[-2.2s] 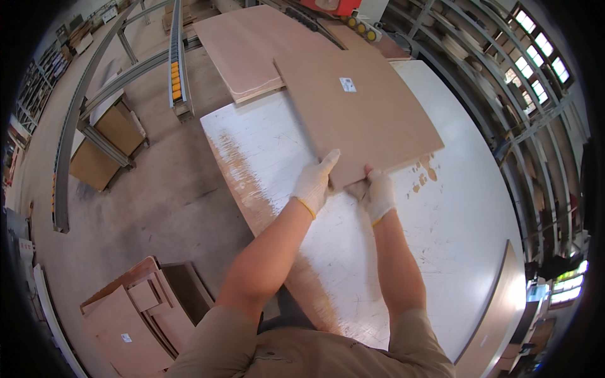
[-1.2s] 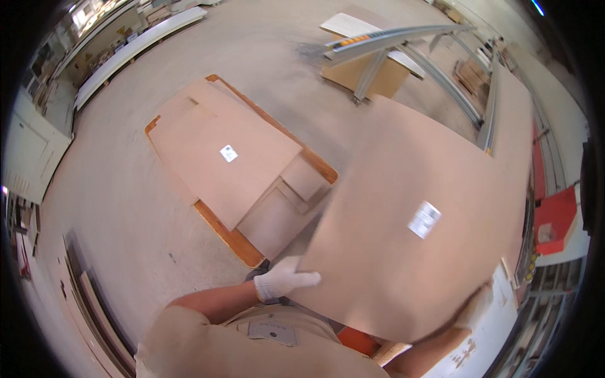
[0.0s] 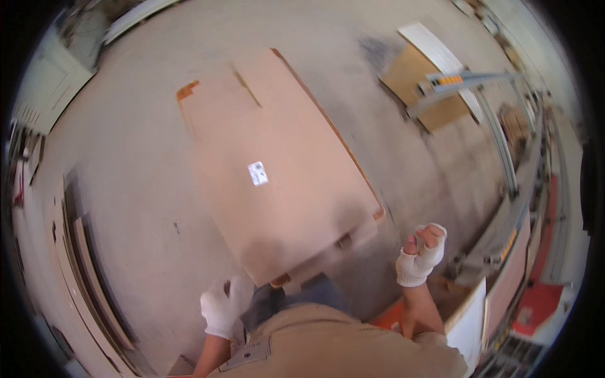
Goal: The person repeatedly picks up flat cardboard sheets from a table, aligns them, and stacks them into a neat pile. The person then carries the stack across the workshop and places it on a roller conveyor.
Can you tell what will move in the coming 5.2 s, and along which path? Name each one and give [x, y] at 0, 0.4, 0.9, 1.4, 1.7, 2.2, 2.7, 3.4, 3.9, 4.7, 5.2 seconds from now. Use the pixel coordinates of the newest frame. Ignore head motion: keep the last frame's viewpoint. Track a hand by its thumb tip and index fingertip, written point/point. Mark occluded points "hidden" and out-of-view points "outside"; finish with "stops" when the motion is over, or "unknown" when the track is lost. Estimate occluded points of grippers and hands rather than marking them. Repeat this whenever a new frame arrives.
large L-shaped brown board: [499, 357] [499, 357] [499, 357] [499, 357] [499, 357] [497, 336] [485, 345] [463, 347] [376, 250] [287, 143] [287, 143]
left hand: [235, 284]/[230, 290] [295, 258]/[290, 254] [353, 311]/[348, 303] [406, 363]/[408, 355] [458, 347]/[451, 344] [486, 320]/[479, 322] [455, 346]/[451, 347] [422, 348]/[428, 337] [289, 304]/[293, 277] [204, 205]/[196, 214] [322, 243]/[312, 246]
right hand: [412, 234]/[417, 234] [381, 321]/[391, 318] [387, 362]/[399, 355] outside outside outside outside outside [444, 356]/[439, 348] [397, 254]/[395, 258] [399, 334]/[401, 331]

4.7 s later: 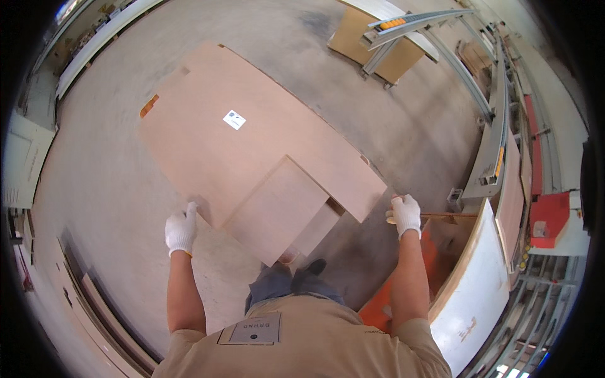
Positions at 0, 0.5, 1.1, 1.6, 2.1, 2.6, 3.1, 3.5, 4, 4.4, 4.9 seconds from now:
large L-shaped brown board: hidden [537, 199] [537, 199] [517, 258] [510, 269] [510, 279] [451, 180] [284, 147] [242, 127] [253, 118] [253, 118]
left hand: [195, 206]/[189, 219] [317, 204]/[308, 210] [461, 275]/[455, 275] [459, 277]/[458, 279] [501, 250]/[494, 251] [479, 282]/[481, 274] [411, 255]/[406, 218] [232, 224]/[232, 200] [194, 183]/[199, 187] [257, 189]/[238, 203] [438, 251]/[430, 250]
right hand: [394, 197]/[393, 202] [423, 275]/[424, 271] [447, 326]/[451, 323] [478, 322]/[476, 318] [459, 352]/[457, 347] [442, 372]/[436, 370] [482, 316]/[482, 300] [451, 238]/[445, 218] [391, 196]/[384, 187] [409, 256]/[406, 253] [449, 314]/[455, 309]

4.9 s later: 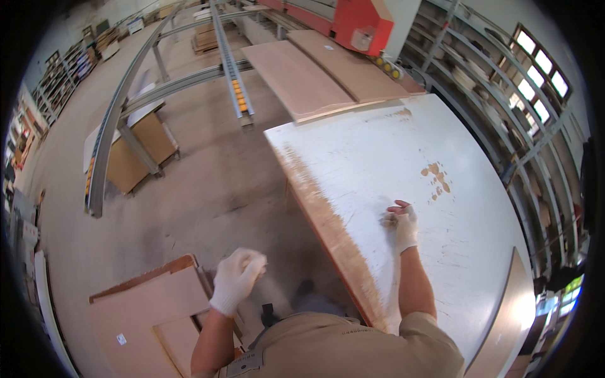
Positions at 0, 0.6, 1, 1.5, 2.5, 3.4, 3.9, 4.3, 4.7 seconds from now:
long rectangular brown board: [345, 66] [389, 94] [407, 115] [398, 171] [146, 363] [144, 346] [150, 331] stops
left hand: [259, 257]/[259, 262] [389, 125]/[387, 130] [411, 185]/[407, 178] [356, 268]/[362, 259] outside [245, 366]/[252, 366] [224, 358]/[226, 353] [266, 335]/[263, 328] [331, 255]/[329, 250]
right hand: [395, 213]/[395, 201] [388, 221]/[381, 214] [407, 227]/[405, 218] [433, 176]/[426, 180] [153, 241]/[157, 243] [171, 295]/[159, 287] [238, 312]/[223, 302] [380, 224]/[381, 208] [383, 220]/[384, 204]

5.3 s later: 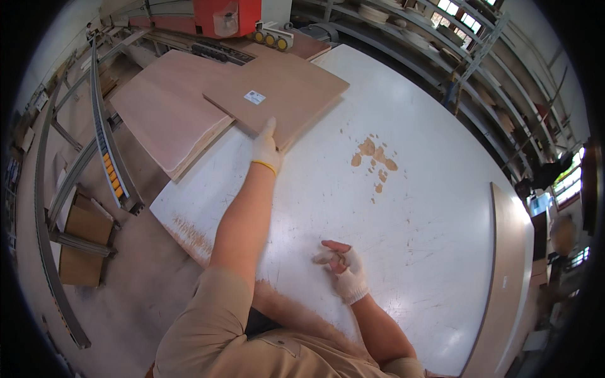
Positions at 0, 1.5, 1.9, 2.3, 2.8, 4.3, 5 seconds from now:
small L-shaped brown board: [276, 93] outside outside [333, 364] [431, 299] [439, 268] [439, 268]
small L-shaped brown board: hidden hidden hidden hidden hidden [244, 83] [288, 290]
left hand: [272, 119]/[273, 119] outside outside [290, 374]/[290, 358] [387, 300]/[374, 283] [276, 145]/[277, 141] [265, 335]/[259, 315]
right hand: [328, 262]/[326, 245] [142, 346]/[168, 340] [186, 354]/[198, 347] [423, 302]/[415, 306] [458, 299]/[463, 292] [332, 212]/[340, 192] [351, 175]/[352, 181]

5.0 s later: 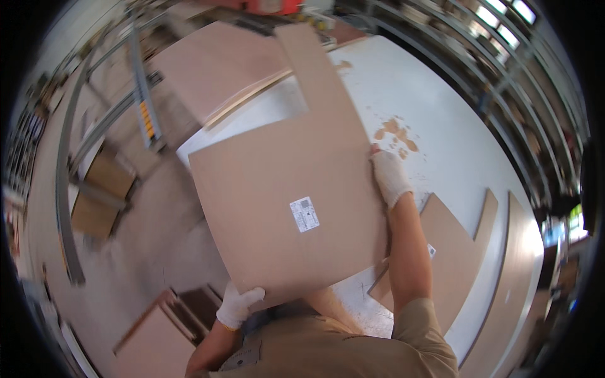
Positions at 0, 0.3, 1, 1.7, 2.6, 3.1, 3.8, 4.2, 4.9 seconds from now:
small L-shaped brown board: [446, 260] [446, 260] [438, 269] [430, 279] [435, 224] [403, 234] [379, 278] [405, 291] [399, 332]
small L-shaped brown board: [293, 203] [168, 331] outside outside stops
long rectangular brown board: hidden hidden hidden [237, 32] [237, 32] [237, 32] [237, 32] [237, 32] [369, 126]
thin edge banding strip: hidden hidden hidden hidden hidden [445, 305] [500, 338] stops
left hand: [261, 290]/[260, 272] [227, 336]/[225, 319] outside [247, 344]/[238, 332] [439, 266]/[446, 233] [442, 248]/[444, 225] [436, 262]/[440, 235] [335, 234]/[324, 206] [367, 169]/[364, 163]
right hand: [371, 146]/[372, 155] [280, 153]/[283, 176] [143, 354]/[141, 343] [449, 263]/[451, 245] [453, 277]/[459, 269] [423, 356]/[426, 356] outside/[475, 364] [365, 348]/[378, 329] [442, 272]/[445, 256]

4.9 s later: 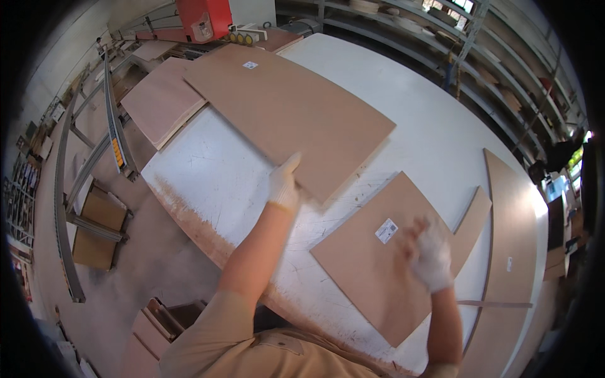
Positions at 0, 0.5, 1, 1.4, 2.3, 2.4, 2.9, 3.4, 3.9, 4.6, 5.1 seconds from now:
long rectangular brown board: [288, 112] [266, 198] [122, 265] [150, 369] [158, 365] stops
long brown board with corner notch: hidden hidden hidden hidden [227, 56] [227, 56] [227, 56] [227, 56] [227, 56] [302, 121] [299, 178]
thin edge banding strip: [492, 303] [492, 303] hidden hidden hidden hidden [485, 323] [455, 369] hidden hidden hidden
left hand: [298, 153]/[299, 149] [229, 294]/[238, 285] [193, 363]/[195, 350] outside outside [177, 371]/[183, 373] [378, 294]/[376, 279] [458, 276]/[468, 253] [449, 229]/[451, 209] [293, 140]/[295, 139] [249, 251]/[259, 244]
right hand: [408, 248]/[408, 230] [312, 149]/[316, 153] [141, 176]/[152, 169] [110, 335]/[112, 323] [200, 363]/[184, 357] [223, 349]/[207, 338] [436, 295]/[446, 285] [414, 359]/[418, 356] outside [424, 148]/[428, 132] [344, 147]/[350, 151]

